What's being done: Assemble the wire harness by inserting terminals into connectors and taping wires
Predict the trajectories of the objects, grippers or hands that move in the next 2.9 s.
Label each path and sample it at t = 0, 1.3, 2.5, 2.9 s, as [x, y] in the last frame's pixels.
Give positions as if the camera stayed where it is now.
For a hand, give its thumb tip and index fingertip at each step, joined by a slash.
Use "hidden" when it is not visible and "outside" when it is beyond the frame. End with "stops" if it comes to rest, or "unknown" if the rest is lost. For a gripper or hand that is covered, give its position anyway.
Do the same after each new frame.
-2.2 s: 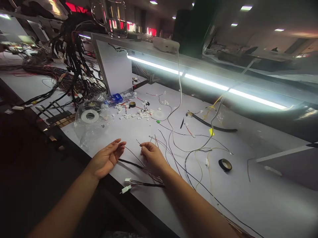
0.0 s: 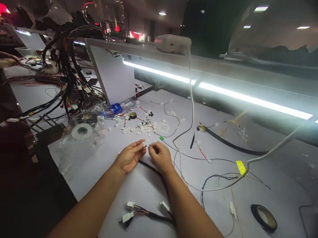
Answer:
multicolored wire harness with black taped branches: [161, 182] [157, 174] [160, 178] [162, 182]
left hand: [143, 146]/[143, 141] [144, 147]/[143, 145] [143, 145]/[144, 145] [145, 147]/[145, 149]

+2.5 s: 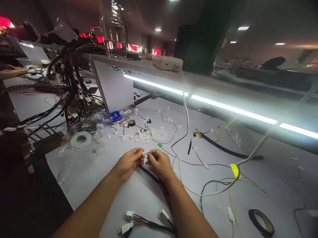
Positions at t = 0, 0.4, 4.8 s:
black tape roll: [261, 222] [261, 222] [237, 221]
right hand: [149, 155]/[148, 157] [149, 157]/[147, 158] outside

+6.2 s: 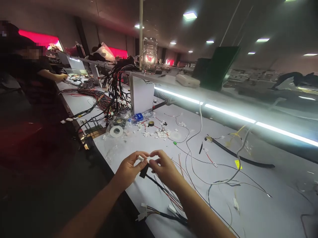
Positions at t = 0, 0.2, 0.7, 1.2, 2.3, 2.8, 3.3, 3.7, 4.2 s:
multicolored wire harness with black taped branches: [170, 198] [173, 215] [151, 172] [156, 187] [176, 205] [178, 210] [176, 212] [181, 210] [185, 211]
black tape roll: [144, 170] [143, 172] [145, 174] [150, 176] [172, 176] [172, 179] [166, 176] [177, 183] [166, 185]
small white connector: [141, 158] [139, 156] [142, 156] [147, 156] [151, 151] [152, 148] [176, 152] [155, 145] [180, 170]
left hand: [146, 161]/[147, 160] [146, 158]/[144, 161] [147, 157]/[147, 160] [152, 158]/[152, 158] [163, 165]/[165, 167] [167, 162]/[166, 166] [177, 165]/[171, 171] [168, 158]/[167, 163] [183, 175]/[180, 175]
right hand: [153, 161]/[151, 156] [150, 175]/[142, 161] [150, 177]/[147, 163] [155, 175]/[154, 165] [172, 179]/[170, 171] [175, 179]/[175, 173] [173, 187]/[172, 178] [177, 181]/[173, 173] [167, 177]/[165, 175]

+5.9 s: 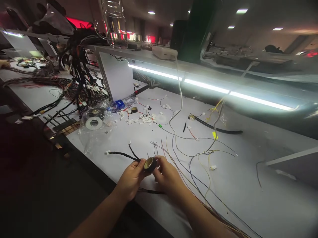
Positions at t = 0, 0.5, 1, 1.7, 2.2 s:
multicolored wire harness with black taped branches: [160, 190] [164, 188] [164, 187] [179, 196] [181, 195]
black tape roll: [150, 165] [147, 168] [153, 161] [149, 173] [148, 170]
small white connector: [129, 142] [125, 140] [118, 145] [129, 134] [133, 137]
right hand: [153, 168]/[151, 162] [146, 169]/[145, 171] [152, 157]/[151, 157] [166, 175]/[159, 170] [171, 177]/[167, 167]

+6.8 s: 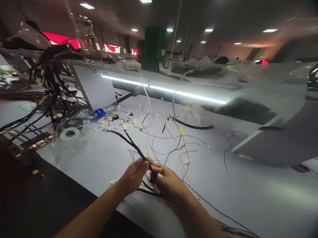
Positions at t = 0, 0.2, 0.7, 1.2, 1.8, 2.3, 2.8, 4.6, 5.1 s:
multicolored wire harness with black taped branches: [155, 190] [161, 186] [162, 189] [191, 202] [172, 192] [194, 208] [172, 193] [191, 208] [176, 207]
black tape roll: hidden [153, 180] [165, 177] [160, 185] [162, 184] [152, 191] [173, 182] [270, 220] [270, 220]
small white connector: [124, 127] [185, 121] [126, 144] hidden hidden [134, 116] hidden [103, 164] [103, 164]
left hand: [150, 162]/[156, 167] [161, 160]/[162, 165] [155, 169]/[158, 176] [161, 166]/[160, 173] [176, 172]/[169, 177] [165, 164]/[160, 172] [165, 177]/[166, 181] [151, 205]/[156, 187] [150, 199]/[155, 191]

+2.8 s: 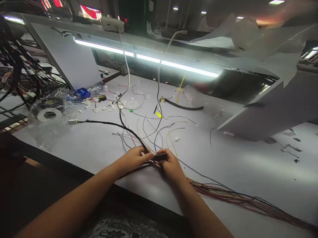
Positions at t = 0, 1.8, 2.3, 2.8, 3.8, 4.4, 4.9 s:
multicolored wire harness with black taped branches: [158, 165] [174, 175] [160, 175] [152, 168] [167, 170] [170, 171] [177, 173]
black tape roll: [160, 157] [236, 178] stops
left hand: [151, 152]/[153, 155] [138, 176]/[143, 161] [139, 171]/[144, 165] [141, 170]/[145, 165] [157, 170]/[156, 174] [151, 168]/[155, 169] [159, 171]/[157, 173]
right hand: [161, 161]/[158, 154] [211, 206]/[207, 195] [194, 151]/[189, 147] [106, 124]/[99, 124] [172, 170]/[164, 155] [204, 157]/[208, 153] [210, 199]/[217, 192]

